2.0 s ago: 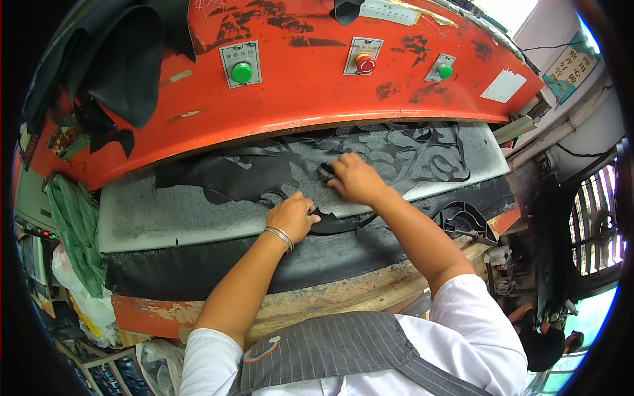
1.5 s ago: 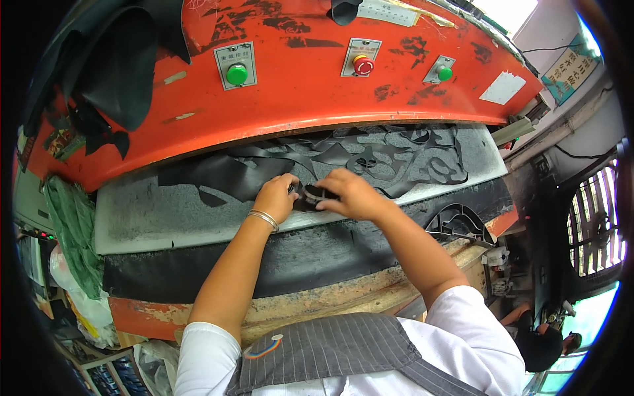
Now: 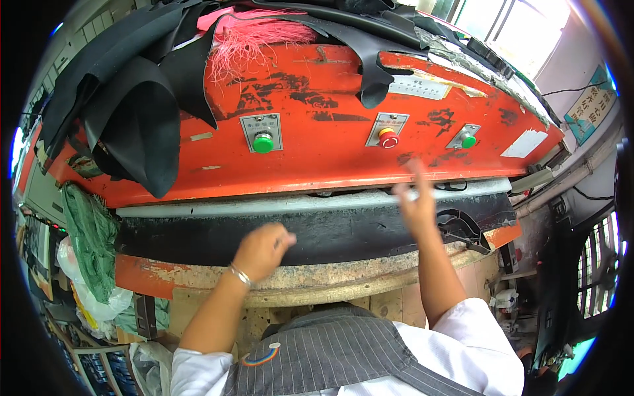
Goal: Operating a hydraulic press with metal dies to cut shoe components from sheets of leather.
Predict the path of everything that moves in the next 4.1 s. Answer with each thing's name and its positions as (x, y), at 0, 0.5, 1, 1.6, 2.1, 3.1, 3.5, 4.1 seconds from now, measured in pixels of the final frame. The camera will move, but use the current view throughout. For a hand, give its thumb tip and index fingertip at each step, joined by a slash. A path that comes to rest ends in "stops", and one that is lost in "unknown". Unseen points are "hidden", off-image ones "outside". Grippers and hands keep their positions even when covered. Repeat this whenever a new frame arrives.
small curved metal cutting die: (323, 193) (323, 193) (317, 214) (364, 258) (315, 206) (311, 192) stops
black leather sheet with cutouts: (353, 194) (353, 194) (353, 194) (311, 197) (314, 197) (332, 199) stops
left hand: (291, 239)/(283, 244) (302, 284)/(297, 284) (318, 226)/(318, 211) (333, 244)/(332, 241) (314, 239)/(315, 236) (286, 208)/(289, 201) (279, 141)/(273, 144) (300, 280)/(296, 281)
right hand: (394, 193)/(408, 169) (320, 299)/(318, 285) (321, 225)/(330, 208) (379, 267)/(381, 251) (338, 209)/(319, 205) (334, 201)/(351, 166) (458, 116)/(481, 121) (315, 299)/(314, 281)

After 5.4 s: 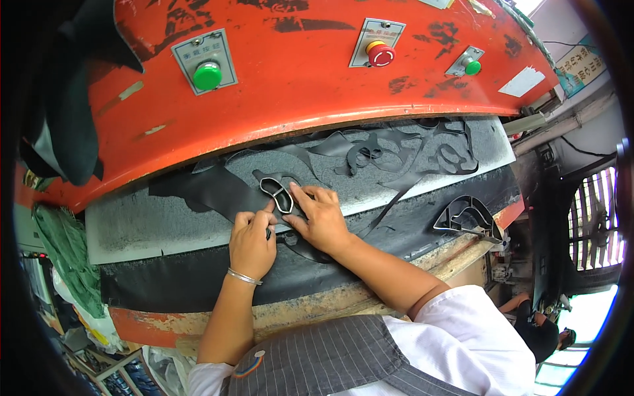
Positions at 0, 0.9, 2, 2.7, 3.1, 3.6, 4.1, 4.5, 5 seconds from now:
small curved metal cutting die: (276, 194) (284, 199) (265, 209) (257, 229) (257, 253) (255, 233) (254, 221) (275, 252) (247, 195)
black leather sheet with cutouts: (317, 173) (317, 173) (305, 197) (329, 245) stops
left hand: (271, 228)/(271, 223) (274, 291)/(265, 294) (265, 244)/(260, 226) (250, 233)/(241, 226) (219, 200)/(215, 199) (276, 306)/(266, 308) (284, 324)/(279, 326) (261, 304)/(262, 302) (243, 226)/(240, 220)
right hand: (288, 219)/(294, 183) (456, 135)/(480, 116) (282, 212)/(279, 188) (285, 230)/(272, 198) (496, 98)/(513, 92) (496, 124)/(509, 114) (268, 223)/(278, 196) (281, 246)/(273, 227) (260, 204)/(250, 174)

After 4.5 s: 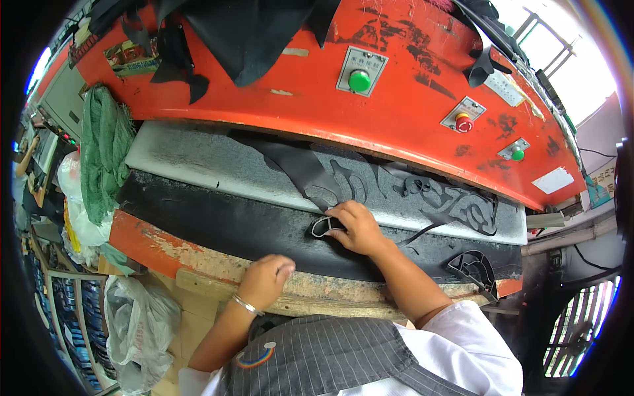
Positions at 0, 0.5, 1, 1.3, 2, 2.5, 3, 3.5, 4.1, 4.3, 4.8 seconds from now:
small curved metal cutting die: (327, 227) (317, 176) (317, 179) (317, 179) (317, 179) (317, 179) (307, 191) (324, 252) (329, 198) (321, 167) (293, 179)
black leather sheet with cutouts: (367, 183) (367, 183) (367, 183) (367, 183) (367, 183) (367, 183) (349, 176) (348, 195) (356, 174) (367, 175) (356, 180)
bunch of small black cut leather pieces: hidden hidden hidden hidden hidden hidden (315, 243) (299, 263) (220, 172) (220, 164) (222, 141)
left hand: (291, 266)/(291, 266) (302, 199)/(302, 193) (278, 169)/(281, 167) (372, 141)/(369, 142) (297, 278)/(293, 278) (321, 254)/(315, 254) (323, 236)/(326, 243) (308, 265)/(306, 242) (229, 172)/(225, 168) (230, 162)/(220, 156) (229, 144)/(221, 139)
right hand: (330, 227)/(332, 208) (325, 188)/(328, 161) (363, 183)/(390, 150) (531, 160)/(541, 169) (457, 167)/(472, 152) (324, 201)/(332, 170) (312, 202)/(313, 185) (315, 271)/(321, 252) (330, 211)/(333, 189) (326, 179)/(327, 156) (301, 187)/(302, 165)

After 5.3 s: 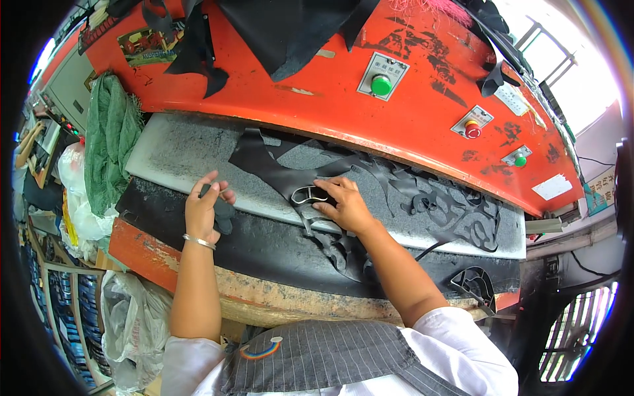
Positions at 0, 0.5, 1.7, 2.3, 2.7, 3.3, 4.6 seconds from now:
small curved metal cutting die: (310, 195) hidden (318, 185) (312, 178) (308, 178) (302, 176) (302, 176)
bunch of small black cut leather pieces: (220, 211) (333, 161) hidden hidden hidden hidden hidden
left hand: (215, 179)/(216, 172) (357, 156)/(357, 164) (296, 285)/(289, 288) (290, 200)/(286, 182) (289, 201)/(285, 182) (421, 152)/(415, 152) (298, 317)/(283, 319)
right hand: (317, 208)/(318, 182) (492, 172)/(511, 167) (332, 199)/(342, 170) (315, 187)/(318, 165) (314, 187)/(315, 163) (536, 176)/(535, 182) (341, 342)/(344, 325)

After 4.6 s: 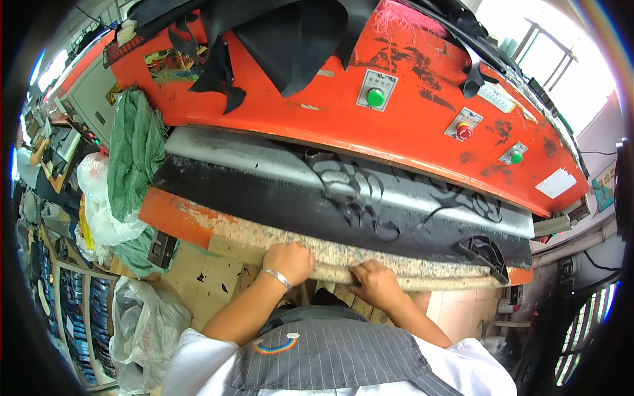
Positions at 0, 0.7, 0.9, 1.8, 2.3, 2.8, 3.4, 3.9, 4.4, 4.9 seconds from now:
small curved metal cutting die: (319, 155) (338, 183) (345, 163) (304, 161) hidden hidden (300, 147) (328, 147) (287, 148) (286, 143)
black leather sheet with cutouts: (381, 193) (374, 166) (376, 161) (374, 163) (374, 163) (374, 163) (374, 163) (331, 119) (324, 121) (367, 147)
left hand: (313, 256)/(299, 261) (338, 204)/(339, 215) (345, 219)/(333, 223) (330, 216)/(330, 216) (408, 111)/(398, 117) (310, 236)/(299, 241) (287, 188)/(279, 190) (280, 162)/(272, 161) (280, 166)/(276, 159) (277, 162)/(272, 156)
right hand: (351, 287)/(354, 269) (333, 183)/(337, 165) (337, 170)/(343, 154) (325, 181)/(326, 152) (532, 145)/(543, 161) (464, 139)/(475, 130) (302, 156)/(318, 144) (326, 152)/(333, 150) (299, 159)/(290, 140) (305, 158)/(304, 129)

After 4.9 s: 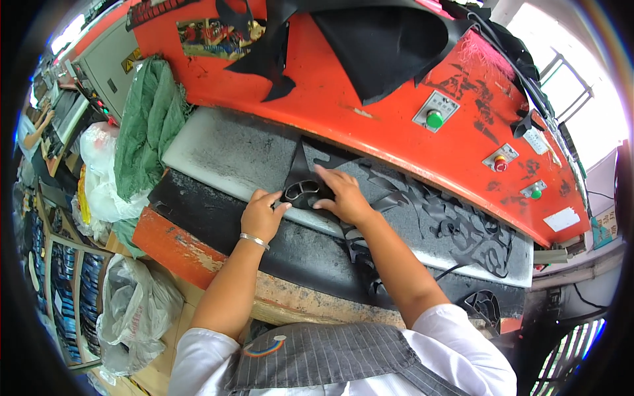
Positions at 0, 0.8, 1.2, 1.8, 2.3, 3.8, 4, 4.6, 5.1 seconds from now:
small curved metal cutting die: (301, 190) (311, 182) (316, 178) (298, 196) (306, 185) (296, 205) hidden hidden hidden
black leather sheet with cutouts: (396, 208) (396, 208) (396, 208) (396, 208) (396, 208) (396, 208) (396, 208) (388, 238) (414, 207)
left hand: (286, 205)/(280, 196) (444, 210)/(423, 211) (323, 287)/(309, 288) (284, 226)/(286, 219) (275, 217)/(285, 211) (428, 183)/(416, 185) (366, 267)/(352, 263) (294, 312)/(285, 314) (303, 288)/(288, 288)
right hand: (320, 204)/(323, 170) (552, 217)/(554, 224) (476, 195)/(499, 186) (306, 208)/(300, 184) (307, 189)/(313, 171) (546, 217)/(544, 234) (540, 227)/(545, 235) (289, 195)/(292, 194) (305, 153)/(316, 146)

